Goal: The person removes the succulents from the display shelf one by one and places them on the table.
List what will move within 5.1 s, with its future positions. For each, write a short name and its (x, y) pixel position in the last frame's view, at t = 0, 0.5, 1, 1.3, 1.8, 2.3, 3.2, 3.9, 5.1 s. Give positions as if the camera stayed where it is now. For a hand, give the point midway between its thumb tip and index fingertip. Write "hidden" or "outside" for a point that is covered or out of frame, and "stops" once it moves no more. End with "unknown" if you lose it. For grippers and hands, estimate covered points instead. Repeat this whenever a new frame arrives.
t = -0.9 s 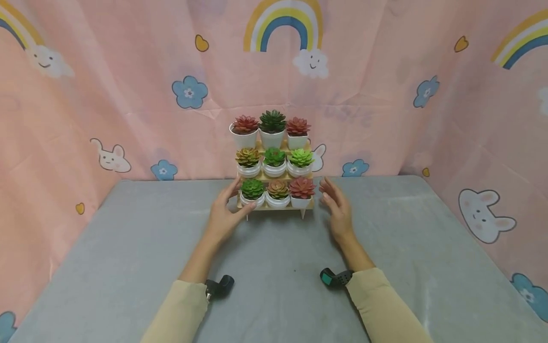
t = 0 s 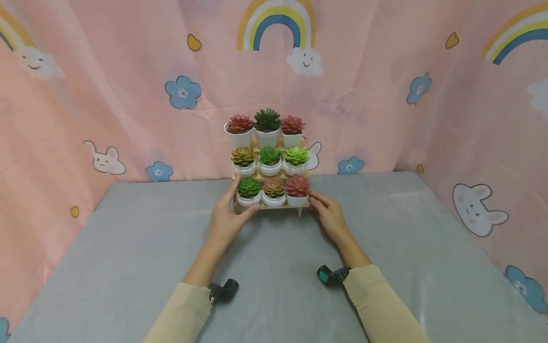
dark green succulent in round white pot: (249, 192) (247, 192) (246, 192) (244, 192) (230, 189) (219, 179) stops
left hand: (257, 189) (256, 189) (254, 190) (253, 190) (239, 188) (227, 177) (234, 179) (225, 176) (281, 183)

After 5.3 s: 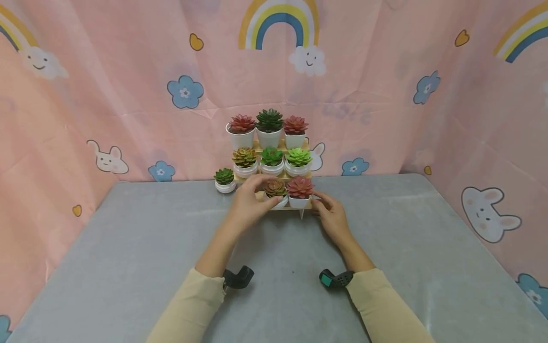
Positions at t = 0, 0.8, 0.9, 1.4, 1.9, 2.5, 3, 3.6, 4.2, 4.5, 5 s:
pink-tipped succulent in round white pot: (276, 194) (276, 195) (276, 195) (270, 190) (238, 170) (209, 164) (202, 168) (202, 177) (203, 181) stops
left hand: (287, 188) (290, 195) (289, 195) (283, 190) (252, 169) (221, 160) (216, 164) (215, 173) (217, 178) (217, 177) (211, 161)

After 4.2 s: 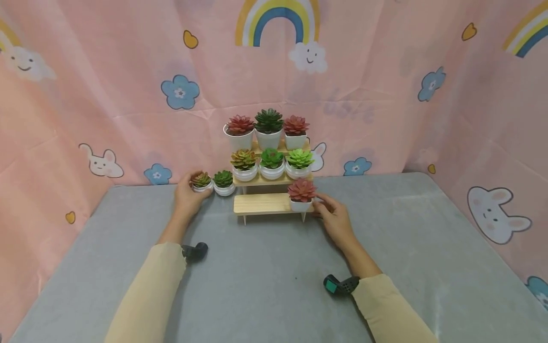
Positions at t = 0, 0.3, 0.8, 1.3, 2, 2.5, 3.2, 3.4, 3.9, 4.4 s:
left hand: (215, 180) (215, 180) (208, 164) (229, 147) (275, 162) (300, 180) (318, 196) stops

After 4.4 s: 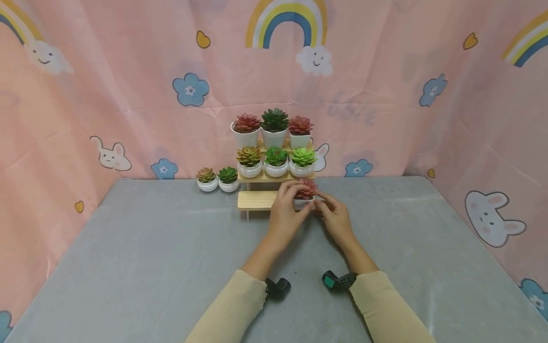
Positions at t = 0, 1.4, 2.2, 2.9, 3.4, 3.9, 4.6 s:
red succulent in angular white pot: (305, 193) (277, 197) (226, 192) (186, 173) (181, 170) (182, 176) (185, 179)
left hand: (318, 196) (291, 198) (243, 192) (204, 170) (199, 169) (199, 173) (198, 177)

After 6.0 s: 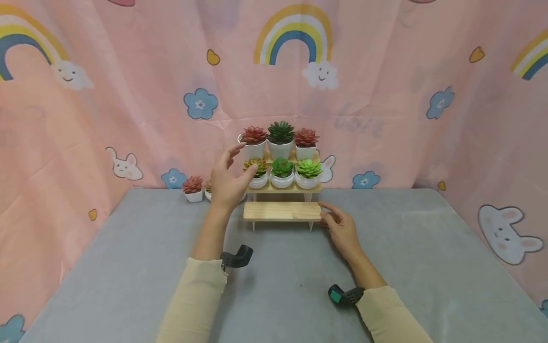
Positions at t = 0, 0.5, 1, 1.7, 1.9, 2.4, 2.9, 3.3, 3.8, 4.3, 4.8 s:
yellow-olive succulent in round white pot: (256, 173) (256, 173) (255, 173) (245, 179) (231, 182) (227, 189) (229, 198) (231, 201) (233, 204) stops
left hand: (259, 155) (266, 163) (270, 170) (258, 176) (244, 179) (239, 187) (242, 195) (244, 198) stops

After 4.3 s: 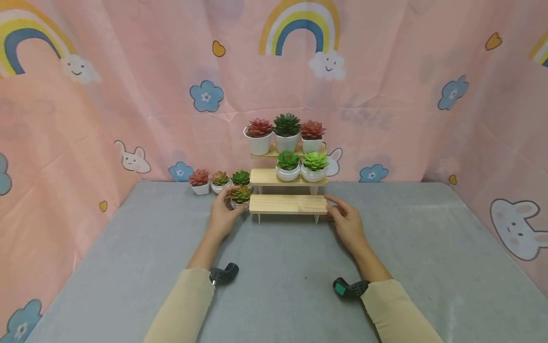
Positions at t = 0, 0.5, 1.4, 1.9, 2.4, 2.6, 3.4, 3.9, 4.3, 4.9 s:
bright green succulent in round white pot: (288, 166) (288, 166) (288, 166) (288, 166) (288, 167) (288, 167) (284, 170) (258, 172) (235, 173) (214, 181)
left hand: (252, 195) (252, 195) (274, 174) (294, 166) (301, 164) (304, 165) (299, 166) (273, 169) (249, 170) (228, 178)

